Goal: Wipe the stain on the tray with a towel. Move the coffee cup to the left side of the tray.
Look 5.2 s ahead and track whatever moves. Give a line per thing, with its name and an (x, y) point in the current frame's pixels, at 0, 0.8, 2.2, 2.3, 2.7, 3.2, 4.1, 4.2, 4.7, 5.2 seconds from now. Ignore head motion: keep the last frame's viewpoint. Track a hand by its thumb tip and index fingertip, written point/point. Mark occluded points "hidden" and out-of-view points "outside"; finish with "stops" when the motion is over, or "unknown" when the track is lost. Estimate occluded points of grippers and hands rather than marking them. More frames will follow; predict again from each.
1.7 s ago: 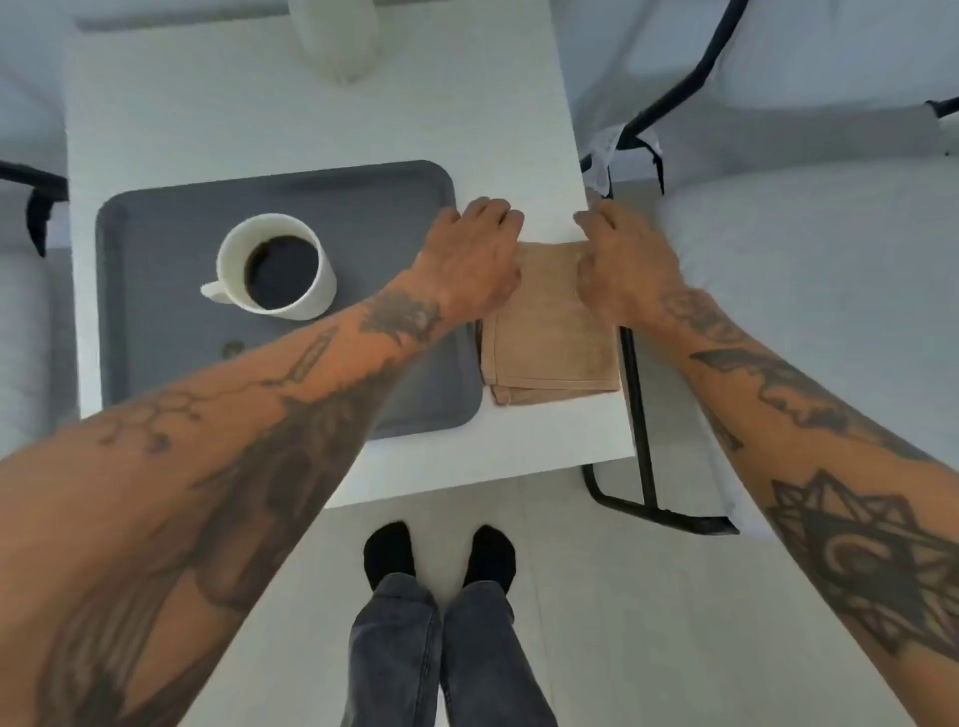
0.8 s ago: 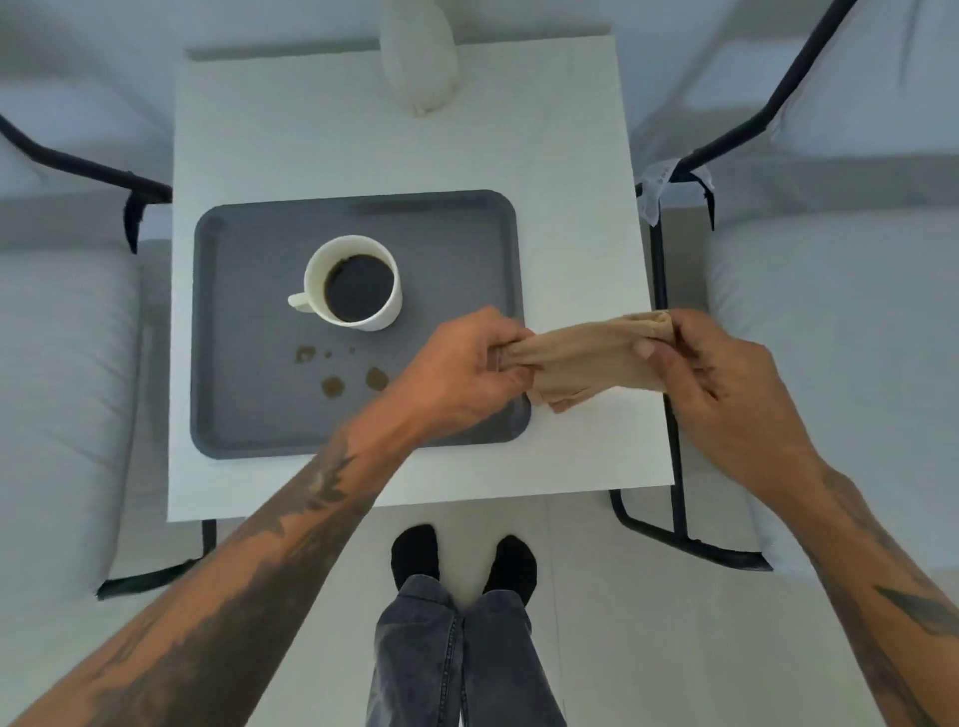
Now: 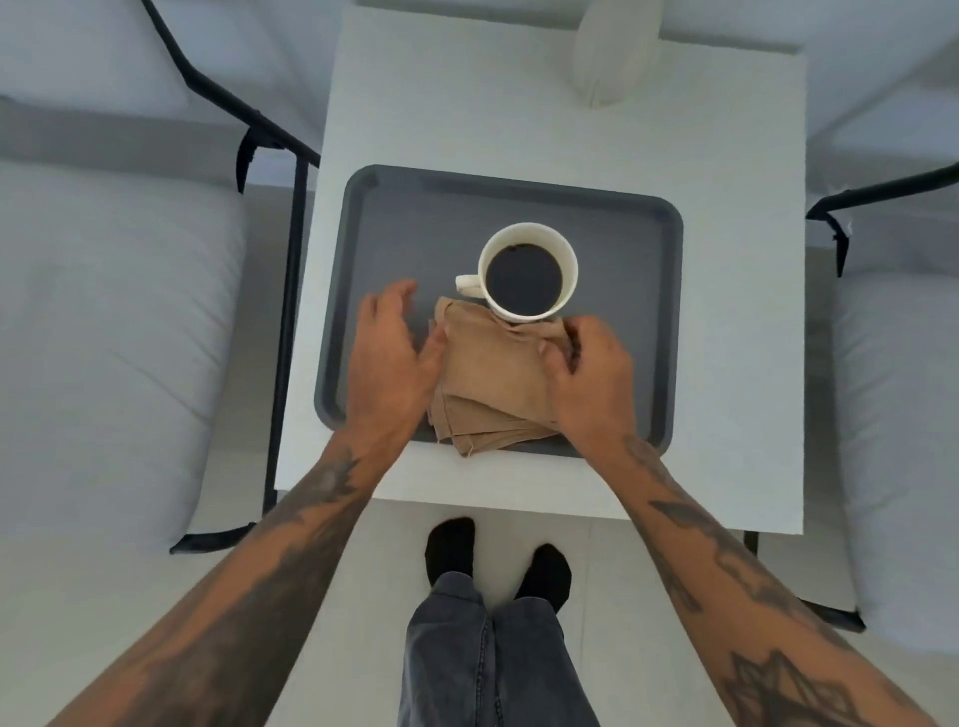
tan towel: (496, 378) (457, 367) (467, 392) (405, 383) (363, 376) (531, 386) stops
white coffee cup: (527, 273) (486, 279) (481, 276) (482, 276) (495, 274) (557, 276) (460, 237) (430, 230) (403, 220) (403, 220)
gray tray: (501, 312) (467, 313) (466, 314) (466, 314) (481, 312) (539, 318) (530, 311) stops
left hand: (449, 314)/(414, 286) (491, 407)/(466, 343) (490, 430)/(473, 375) (425, 413)/(404, 362) (399, 408)/(374, 359) (572, 424)/(561, 384) (466, 290)/(450, 194) (432, 281)/(413, 190) (380, 282)/(333, 206) (519, 342)/(481, 310)
right hand: (549, 339)/(558, 336) (481, 326)/(484, 215) (474, 325)/(475, 216) (474, 325)/(475, 217) (489, 323)/(483, 216) (560, 323)/(536, 216) (468, 284)/(469, 189) (434, 273)/(439, 177) (453, 264)/(481, 197) (547, 349)/(550, 334)

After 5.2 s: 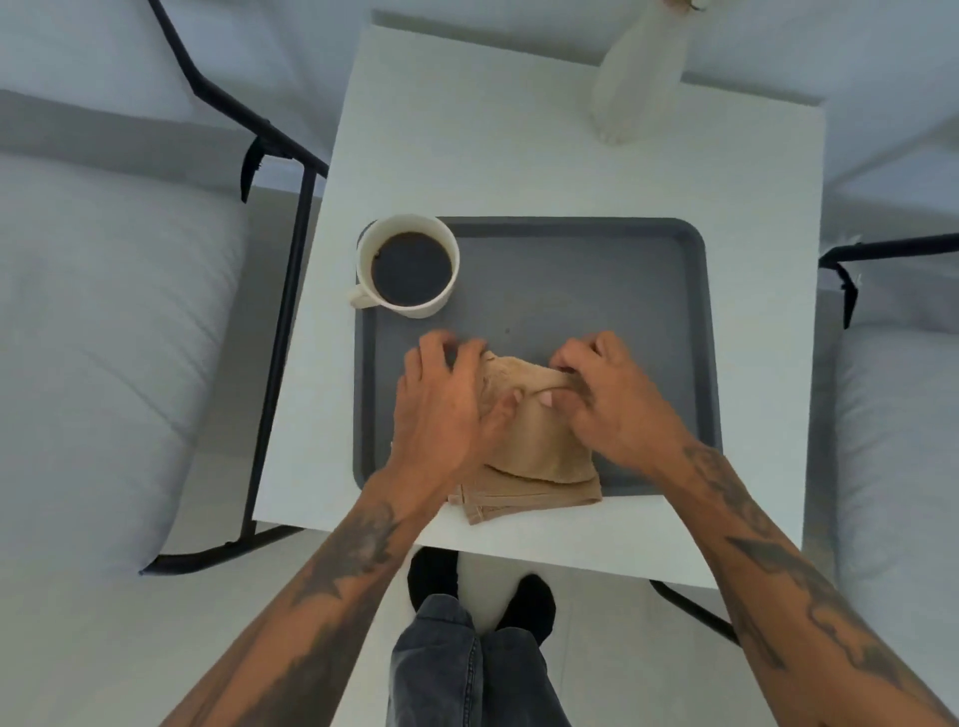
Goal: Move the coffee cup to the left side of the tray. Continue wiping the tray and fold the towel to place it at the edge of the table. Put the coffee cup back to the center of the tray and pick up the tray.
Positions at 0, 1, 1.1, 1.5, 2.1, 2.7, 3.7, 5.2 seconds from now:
tan towel: (524, 436) (568, 345) (588, 346) (588, 363) (900, 639) (779, 493) (764, 489) (764, 489)
left hand: (518, 386)/(481, 347) (459, 443)/(410, 386) (454, 442)/(408, 382) (488, 404)/(452, 352) (824, 630)/(816, 596) (751, 438)/(740, 415) (385, 304)/(360, 179) (385, 335)/(364, 295)
right hand: (547, 394)/(550, 378) (548, 344)/(545, 298) (566, 339)/(575, 286) (627, 346)/(635, 323) outside (792, 423)/(787, 415) (407, 298)/(449, 186) (654, 377)/(671, 356)

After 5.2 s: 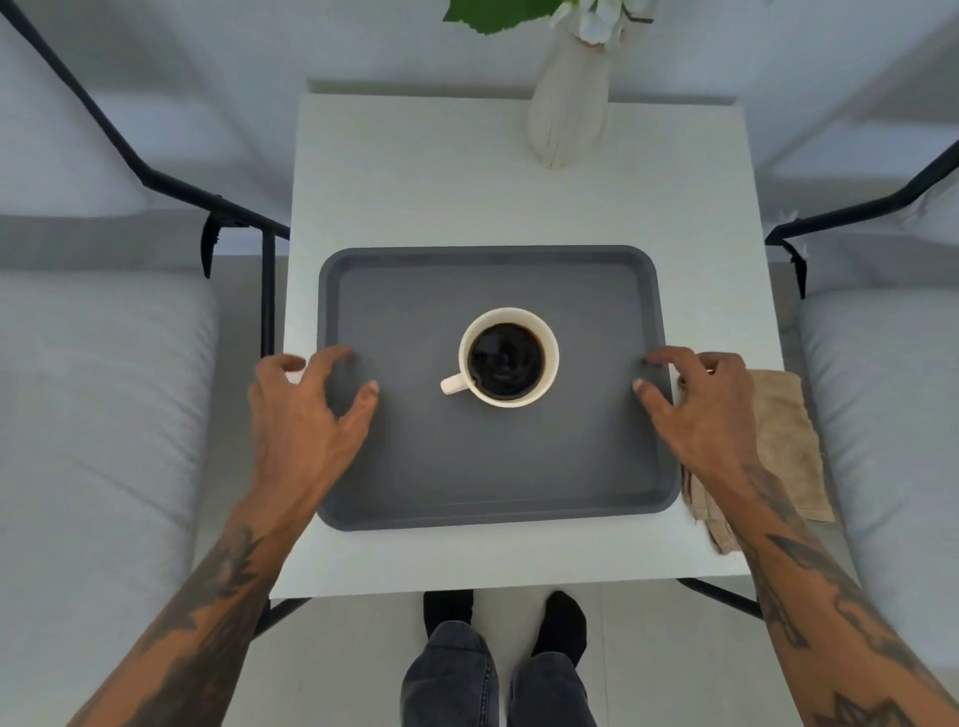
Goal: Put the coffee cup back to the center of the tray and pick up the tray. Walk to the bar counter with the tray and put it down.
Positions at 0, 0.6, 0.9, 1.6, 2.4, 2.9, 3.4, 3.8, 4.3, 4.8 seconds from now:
white coffee cup: (508, 357) (504, 332) (506, 294) hidden hidden hidden hidden hidden hidden hidden
gray tray: (496, 385) (500, 374) (509, 366) hidden hidden hidden hidden hidden hidden hidden
left hand: (372, 388)/(345, 352) (388, 388)/(341, 327) (351, 396)/(281, 322) unknown
right hand: (638, 381)/(650, 358) (642, 358)/(650, 317) (704, 315)/(708, 271) unknown

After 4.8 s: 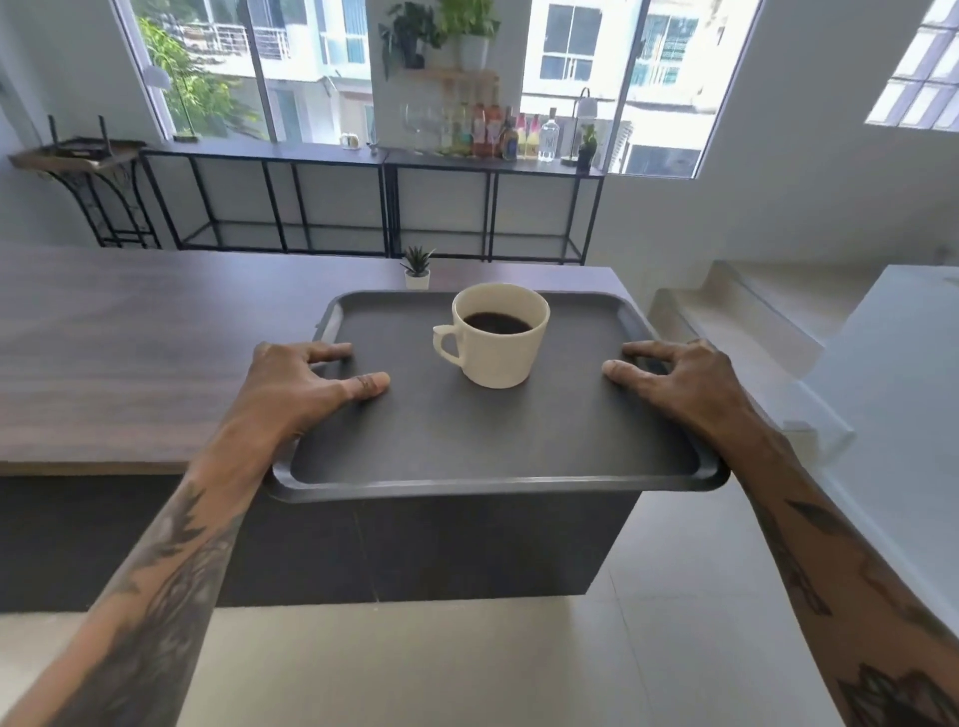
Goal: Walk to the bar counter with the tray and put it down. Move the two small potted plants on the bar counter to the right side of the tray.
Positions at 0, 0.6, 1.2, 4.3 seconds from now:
white coffee cup: (499, 334) (507, 291) (498, 316) (495, 317)
gray tray: (493, 390) (505, 321) (498, 341) (490, 342)
round-leaved succulent in white pot: (337, 338) (337, 338) (337, 338) (455, 188)
spiky plant in white pot: (417, 271) (417, 271) (417, 271) (624, 197)
left hand: (392, 379)/(357, 350) (441, 325)/(407, 311) (437, 343)/(409, 333) (477, 214)/(452, 209)
right hand: (607, 361)/(622, 345) (573, 321)/(586, 312) (554, 339)/(570, 336) (622, 199)/(640, 190)

